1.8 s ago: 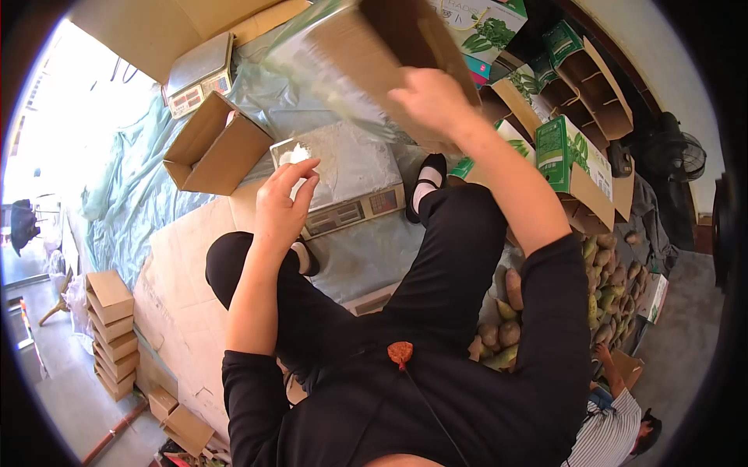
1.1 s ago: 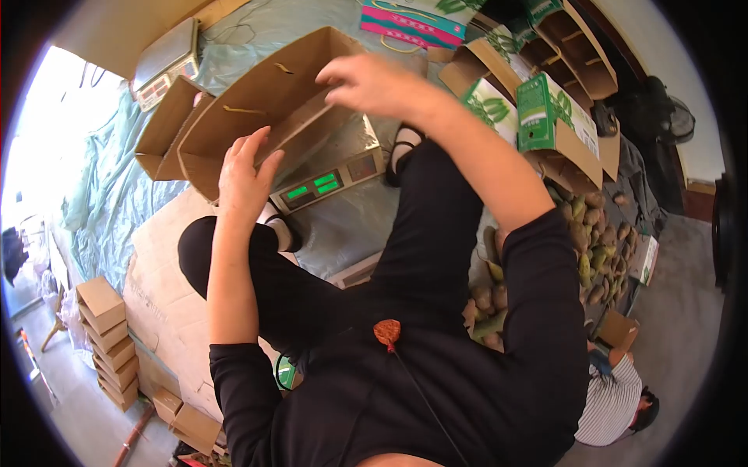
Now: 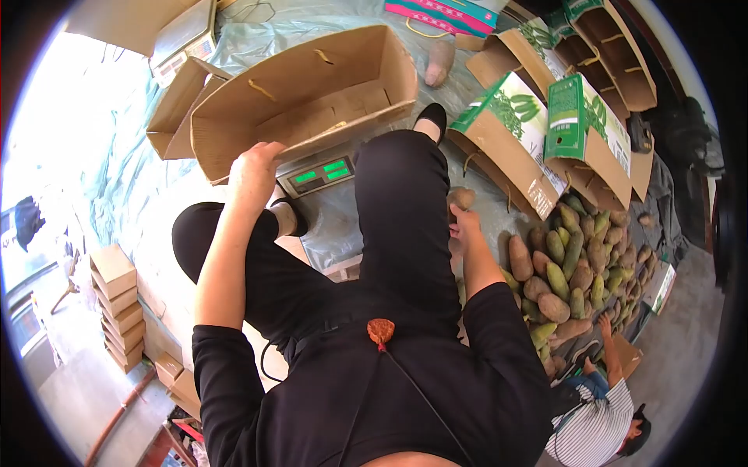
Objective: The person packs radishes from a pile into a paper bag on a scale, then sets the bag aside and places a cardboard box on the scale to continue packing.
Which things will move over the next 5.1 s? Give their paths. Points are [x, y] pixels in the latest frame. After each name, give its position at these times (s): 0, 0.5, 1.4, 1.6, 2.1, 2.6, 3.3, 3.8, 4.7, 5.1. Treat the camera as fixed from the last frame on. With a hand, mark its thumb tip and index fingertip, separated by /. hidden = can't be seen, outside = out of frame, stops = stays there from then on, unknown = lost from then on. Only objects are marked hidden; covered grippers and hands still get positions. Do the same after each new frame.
brown paper bag with green print and yellow handles: [304, 103] [288, 102] [278, 112] [281, 111] [296, 112] [300, 110] [290, 104] [282, 106] [268, 114] [273, 119]
short brown radish: [460, 200] [426, 170] [310, 87] [327, 109] [361, 98] stops
long brown radish: [462, 242] [462, 242] [462, 242] [462, 242] [462, 242] [447, 227] hidden hidden [287, 77] [288, 134]
left hand: [273, 161]/[282, 149] [270, 162]/[272, 153] [260, 168]/[267, 154] [261, 168]/[268, 153] [272, 162]/[276, 146] [267, 165]/[272, 151] [265, 166]/[273, 152] [262, 169]/[272, 158] [251, 171]/[270, 158] [258, 172]/[271, 158]
right hand: [452, 203]/[459, 209] [445, 202]/[458, 204] [332, 110]/[305, 63] [343, 117]/[316, 86] [453, 101]/[451, 82] [448, 227]/[461, 209] [450, 205]/[456, 195] [461, 205]/[464, 193] [293, 68]/[306, 29] [273, 112]/[279, 95]

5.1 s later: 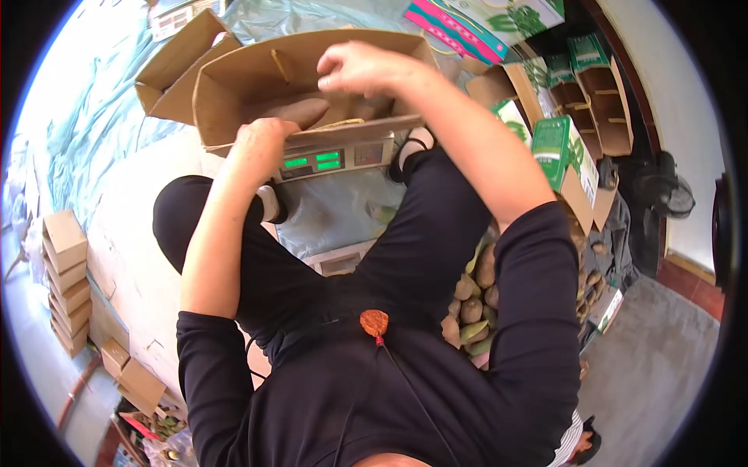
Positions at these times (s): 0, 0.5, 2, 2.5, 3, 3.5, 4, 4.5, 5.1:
brown paper bag with green print and yellow handles: [310, 93] [334, 89] [318, 88] [328, 94] [337, 86] [331, 85] [320, 85] [318, 86] [316, 90]
thick brown radish: hidden [435, 192] [417, 63] [323, 106] stops
green radish with thin root: hidden [438, 226] [438, 226] [438, 226] [438, 226] [442, 217] [445, 210] [478, 93] [293, 105]
left hand: [279, 146]/[295, 134] [288, 143]/[298, 128] [278, 141]/[298, 132] [289, 147]/[303, 133] [293, 146]/[305, 132] [290, 142]/[303, 132] [263, 150]/[264, 140] [255, 149]/[266, 144] [257, 146]/[268, 139]
right hand: [320, 86]/[322, 71] [469, 164]/[471, 159] [434, 96]/[436, 62] [422, 69]/[423, 44] [431, 225]/[439, 206] [416, 226]/[412, 216] [440, 224]/[449, 210] [484, 134]/[498, 102] [346, 72]/[340, 48]

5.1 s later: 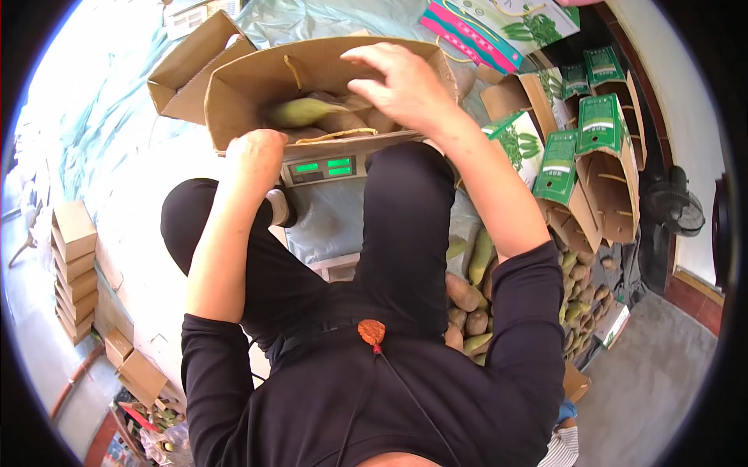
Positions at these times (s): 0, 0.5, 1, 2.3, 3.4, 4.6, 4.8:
brown paper bag with green print and yellow handles: [327, 98] [343, 103] [349, 98] [333, 96] [348, 98] [335, 95] [331, 96]
green radish with thin root: [304, 112] [283, 120] [304, 116] stops
long curved green radish: [456, 248] [456, 248] [444, 251] [415, 42] [365, 90] stops
plump brown radish: hidden [434, 278] [434, 278] hidden hidden [484, 65] [386, 52]
left hand: [266, 152]/[278, 146] [286, 152]/[291, 138] [316, 155]/[323, 133] [299, 150]/[307, 141] [301, 153]/[304, 138] [288, 154]/[286, 146] [288, 154]/[287, 146]
right hand: [356, 82]/[350, 57] [474, 191]/[476, 184] [451, 244]/[468, 249] [444, 80]/[462, 19] [420, 274]/[423, 253] [473, 101]/[507, 51] [400, 86]/[414, 35]

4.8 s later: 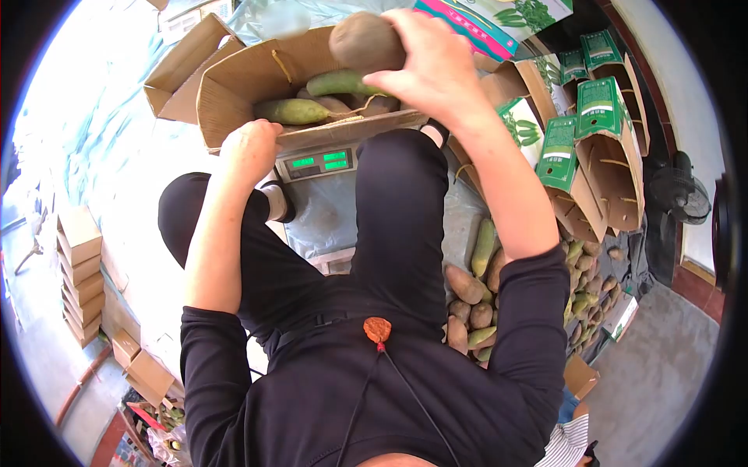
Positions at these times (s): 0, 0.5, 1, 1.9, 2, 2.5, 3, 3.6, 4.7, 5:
plump brown radish: [369, 42] [363, 103] stops
green radish with pale end: [483, 248] [483, 248] [483, 248] [471, 236] [466, 235] [462, 219] [450, 59] [267, 119] [299, 114] [299, 114]
left hand: [275, 147]/[274, 140] [278, 149]/[280, 134] [282, 151]/[283, 134] [288, 155]/[286, 137] [281, 155]/[278, 137] [271, 152]/[269, 140] [270, 152]/[270, 139] [271, 154]/[271, 139] [277, 152]/[275, 117] [283, 152]/[276, 119]
right hand: [376, 71]/[387, 20] [480, 156]/[489, 143] [460, 269]/[469, 264] [464, 252]/[486, 239] [462, 252]/[480, 237] [457, 233]/[474, 217] [449, 95]/[466, 47] [417, 80]/[423, 54] [428, 292]/[443, 290] [419, 293]/[434, 282]

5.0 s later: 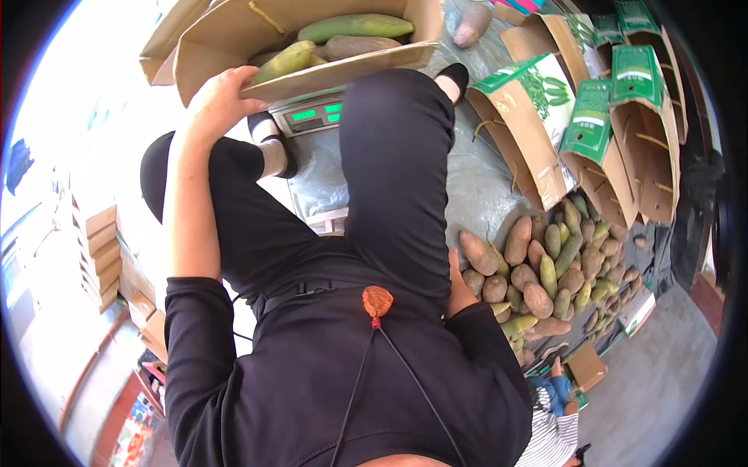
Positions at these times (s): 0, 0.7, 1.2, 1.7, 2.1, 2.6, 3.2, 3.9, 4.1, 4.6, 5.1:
dusty green radish: [454, 253] [484, 167] [514, 15] [268, 14] [284, 51] [287, 33] stops
left hand: [258, 103]/[252, 70] [252, 107]/[247, 90] [251, 101]/[247, 93] [243, 99]/[248, 93] [252, 103]/[251, 91] [266, 91]/[266, 71] [394, 133]/[404, 138] [413, 147]/[426, 149] [414, 147]/[427, 149] [483, 161]/[484, 147] [462, 288]/[459, 271]
right hand: [429, 258]/[447, 248] [455, 242]/[467, 233] [472, 18]/outside [230, 25]/outside [472, 49]/[480, 31] unknown

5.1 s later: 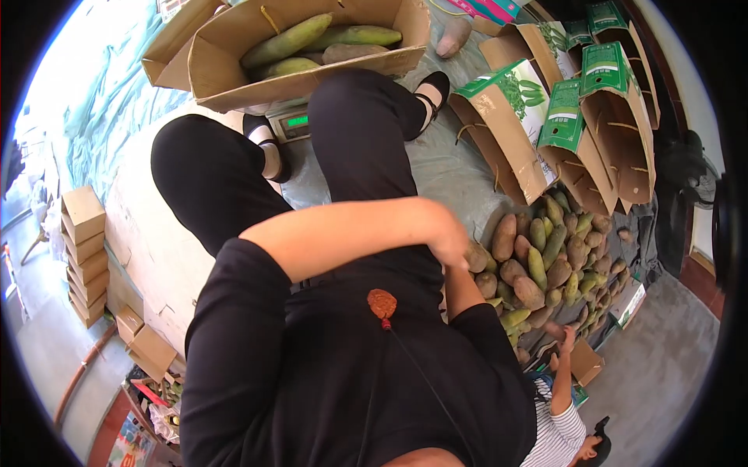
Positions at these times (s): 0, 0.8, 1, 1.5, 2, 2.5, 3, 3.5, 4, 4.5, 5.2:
brown paper bag with green print and yellow handles: [306, 49] [306, 49] [306, 49] [306, 49] [300, 41] [201, 75] [169, 233] [201, 255] [194, 263] [210, 302] [178, 293]
left hand: [459, 265]/[454, 252] [429, 117]/[431, 106] [283, 36]/[284, 29] [191, 60]/[183, 62] [204, 76]/[198, 94] [141, 146]/[146, 146] [162, 293]/[163, 296] [153, 279]/[144, 278] [234, 180]/[223, 172] [267, 257]/[262, 245] [246, 174]/[271, 175]
right hand: [429, 227]/[431, 223] [428, 227]/[427, 223] [433, 222]/[431, 219] [481, 103]/[480, 104] [416, 17]/[428, 26] outside [187, 175]/[189, 172] [160, 159]/[166, 148] [344, 27]/[350, 32] [379, 35]/[384, 39] [467, 6]/[461, 9]

